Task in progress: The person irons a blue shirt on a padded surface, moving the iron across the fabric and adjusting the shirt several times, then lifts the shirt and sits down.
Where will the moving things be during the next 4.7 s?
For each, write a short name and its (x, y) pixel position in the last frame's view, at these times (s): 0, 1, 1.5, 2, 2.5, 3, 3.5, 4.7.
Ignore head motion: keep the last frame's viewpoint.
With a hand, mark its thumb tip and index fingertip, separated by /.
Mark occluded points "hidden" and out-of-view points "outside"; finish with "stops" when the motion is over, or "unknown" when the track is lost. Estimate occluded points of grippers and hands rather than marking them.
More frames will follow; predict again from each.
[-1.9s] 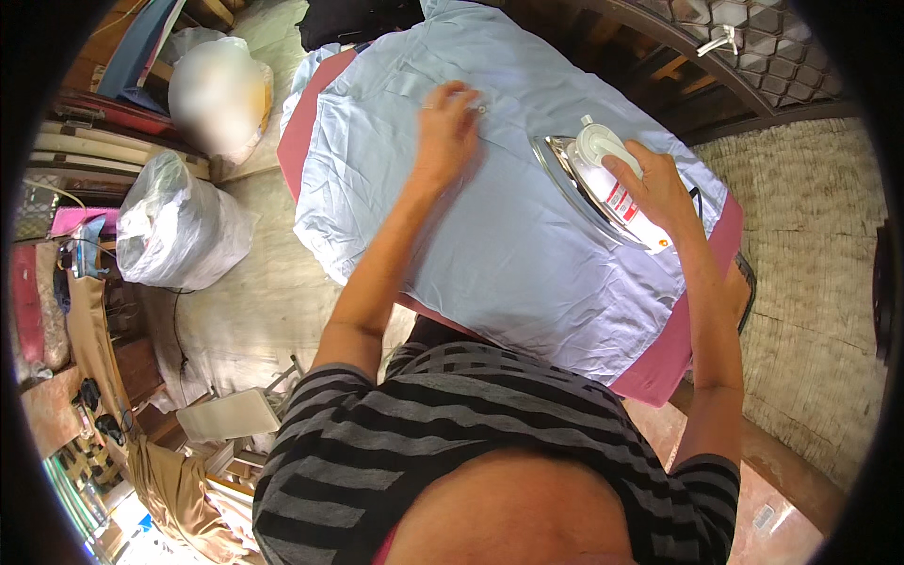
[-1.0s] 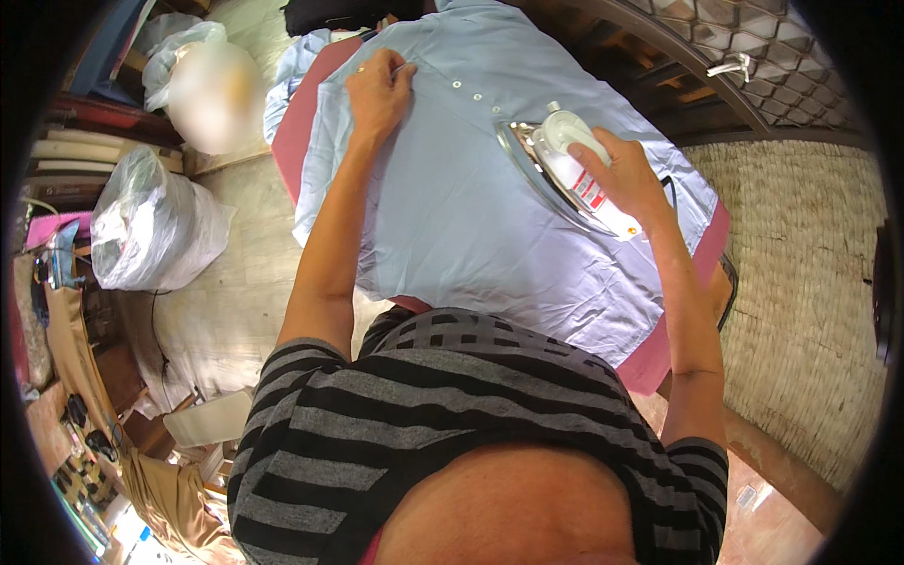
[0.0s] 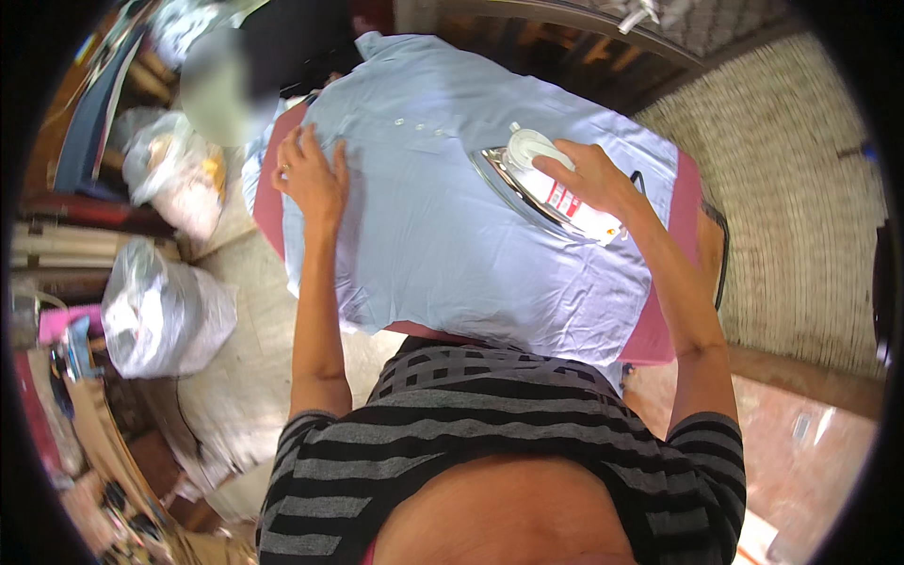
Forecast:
white clothes iron: (551, 188) (712, 281) (712, 276) (720, 277) stops
light blue buttoned shirt: (473, 205) (473, 205) (478, 210) (474, 223) (483, 217) (489, 219) (500, 229) (506, 228)
left hand: (347, 144)/(319, 125) (627, 204)/(648, 207) (652, 196)/(652, 197) (658, 215)/(660, 210) (669, 213)/(670, 212) (667, 213)/(669, 211) (673, 255)/(680, 246) (435, 154)/(428, 142)
right hand: (540, 163)/(553, 169) (731, 254)/(723, 269) (729, 258)/(749, 258) (622, 314)/(635, 312) (632, 320)/(642, 308) (624, 325)/(630, 330) (666, 346)/(670, 341) (418, 69)/(430, 53)

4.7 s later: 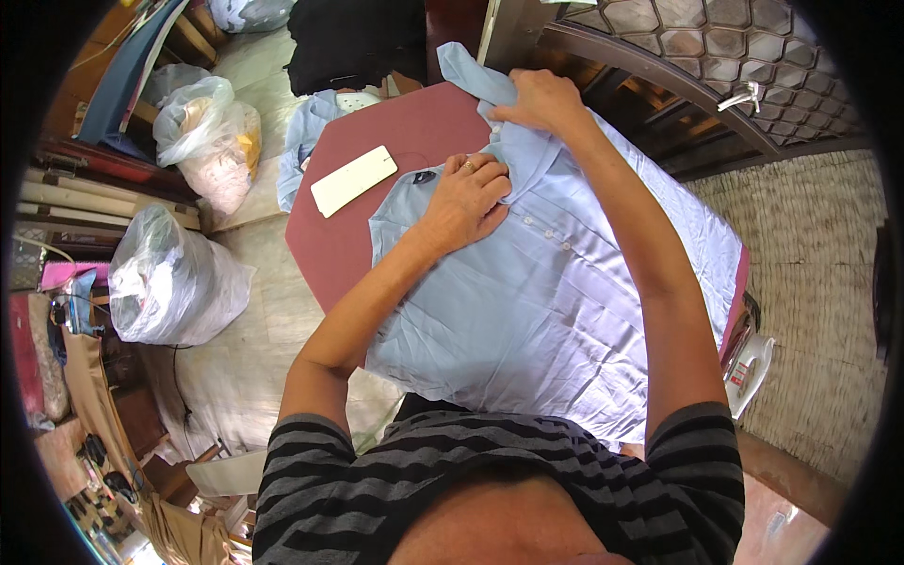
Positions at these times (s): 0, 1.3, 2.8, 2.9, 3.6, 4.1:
light blue buttoned shirt: (551, 282) (533, 272) (551, 251) (564, 246) (566, 270) (566, 270)
left hand: (505, 206)/(502, 192) (449, 92)/(449, 87) (387, 281)/(369, 259) (399, 276)/(380, 250) (534, 282)/(525, 231) (527, 277)/(520, 226)
right hand: (502, 99)/(516, 82) (523, 104)/(518, 88) (400, 247)/(382, 233) (408, 239)/(392, 224) (732, 365)/(753, 369) (734, 381)/(753, 380)

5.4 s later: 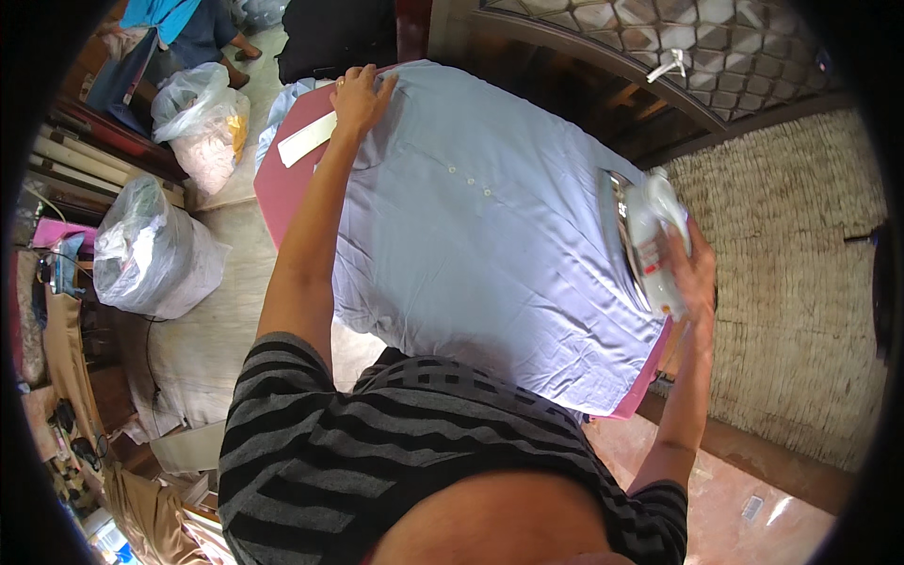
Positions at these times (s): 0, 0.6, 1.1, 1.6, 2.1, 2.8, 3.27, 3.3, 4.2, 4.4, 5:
white clothes iron: (648, 243) (476, 94) (505, 106) (488, 113) (443, 109) (458, 126) (471, 123) (475, 123) (495, 119) (498, 119) (489, 115)
light blue buttoned shirt: (494, 240) (486, 237) (491, 242) (484, 238) (480, 240) (480, 240) (480, 240) (480, 240) (487, 233) (479, 227) (459, 217)
left hand: (397, 81)/(377, 69) (398, 73)/(389, 72) (391, 69)/(385, 69) (390, 72)/(386, 71) (395, 170)/(392, 152) (365, 167)/(356, 151) (337, 153)/(323, 148) (337, 155)/(323, 152) (424, 64)/(416, 63) (425, 52)/(419, 50) (399, 79)/(391, 79)
right hand: (672, 229)/(671, 231) (481, 75)/(497, 80) (504, 86)/(519, 94) (501, 95)/(515, 105) (443, 86)/(457, 86) (458, 95)/(471, 95) (471, 90)/(472, 82) (471, 91)/(473, 86) (498, 90)/(516, 102) (508, 98)/(521, 110) (503, 98)/(516, 107)

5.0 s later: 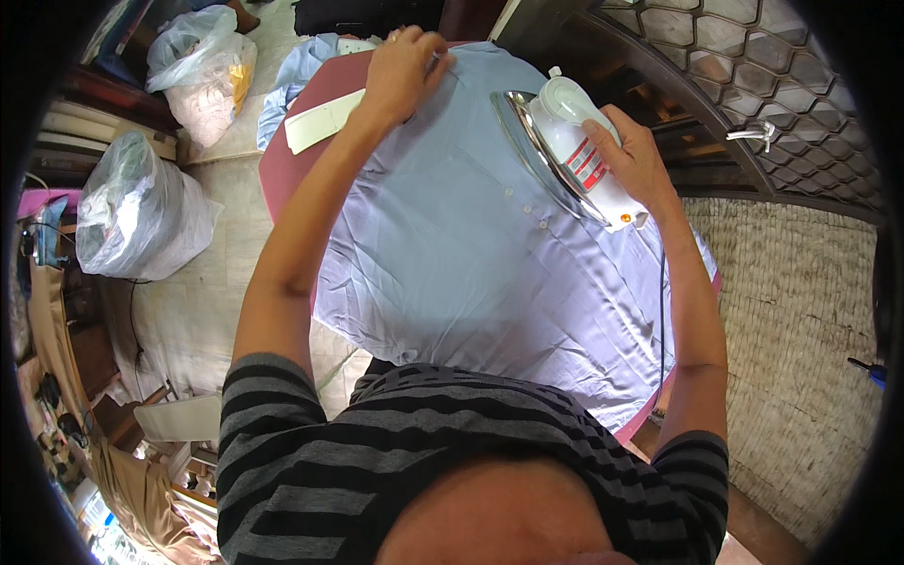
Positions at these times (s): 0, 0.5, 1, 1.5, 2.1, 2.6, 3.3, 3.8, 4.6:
white clothes iron: (573, 153) (532, 143) (539, 144) (500, 151) (409, 175) (407, 230) (394, 265) (415, 277) (544, 347)
light blue buttoned shirt: (501, 247) (499, 259) (499, 259) (499, 259) (473, 278) (483, 305) (489, 330) (485, 329) (521, 280)
left hand: (449, 61)/(438, 58) (470, 214)/(461, 185) (441, 196)/(437, 178) (340, 190)/(327, 167) (333, 187)/(318, 188) (325, 239)/(317, 248) (314, 245)/(313, 245) (315, 252)/(310, 240) (417, 222)/(421, 181)
right hand: (583, 124)/(589, 132) (538, 123)/(551, 117) (558, 129)/(564, 120) (513, 136)/(523, 122) (385, 156)/(408, 134) (369, 208)/(407, 188) (360, 250)/(400, 223) (397, 263)/(434, 247) (559, 328)/(559, 338)

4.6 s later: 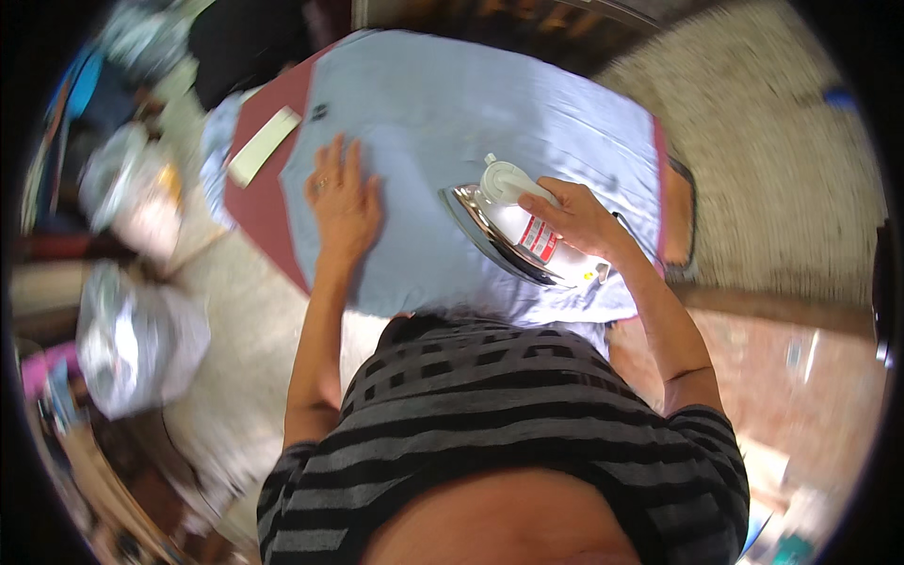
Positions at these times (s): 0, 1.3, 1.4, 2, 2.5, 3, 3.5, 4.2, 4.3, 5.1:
white clothes iron: (525, 226) (700, 223) (700, 223) (700, 223) (691, 229) (703, 243) (534, 92) (438, 46) (439, 46) (436, 58)
light blue buttoned shirt: (473, 177) (519, 192) (516, 195) (482, 200) stops
left hand: (369, 181)/(358, 146) (630, 165)/(645, 171) (633, 161)/(641, 166) (658, 177)/(668, 178) (560, 164)/(565, 138) (396, 195)/(379, 163) (353, 81)/(337, 74) (350, 78)/(345, 77) (350, 78)/(346, 77) (345, 75)/(337, 73)
right hand: (525, 197)/(534, 212) (676, 222)/(697, 209) (654, 230)/(671, 217) (657, 241)/(660, 230) (699, 224)/(711, 216) (714, 216)/(710, 226) (545, 63)/(550, 68) (426, 22)/(444, 28) (425, 23)/(441, 28) (421, 35)/(435, 39)

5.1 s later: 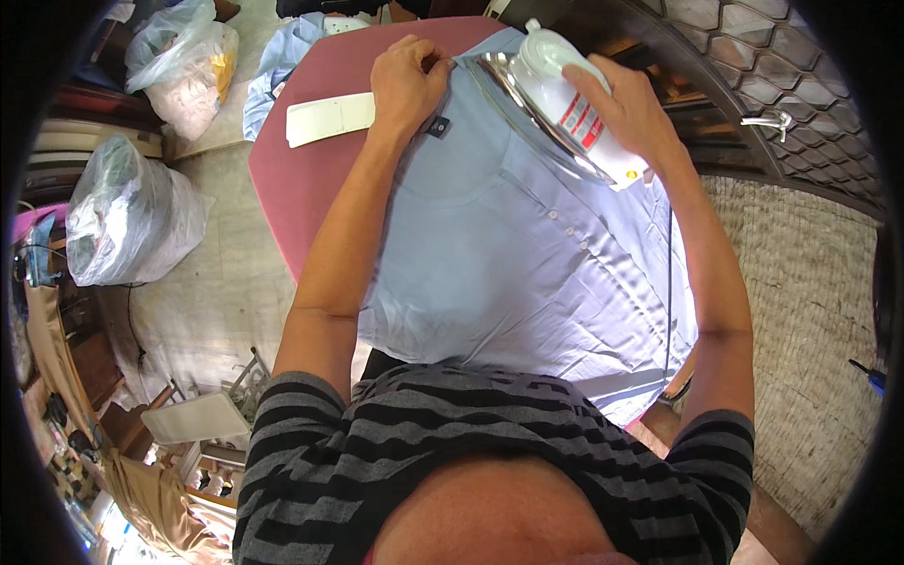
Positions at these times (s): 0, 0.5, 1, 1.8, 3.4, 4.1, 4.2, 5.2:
white clothes iron: (569, 107) (548, 93) (567, 119) (588, 154) (540, 186) (468, 194) (466, 195) (426, 211)
light blue buttoned shirt: (530, 247) (528, 258) (528, 258) (528, 258) (519, 264) (507, 292) (507, 292) (513, 280)
left hand: (449, 61)/(441, 54) (484, 115)/(486, 104) (541, 229)/(553, 207) (525, 234)/(529, 209) (361, 169)/(354, 168) (367, 186)/(345, 175) (369, 192)/(345, 181) (366, 242)/(356, 238)
right hand: (567, 70)/(575, 77) (544, 40)/(565, 55) (540, 37)/(554, 50) (572, 77)/(586, 88) (553, 174)/(564, 155) (448, 173)/(483, 154) (444, 171)/(480, 154) (375, 176)/(413, 149)

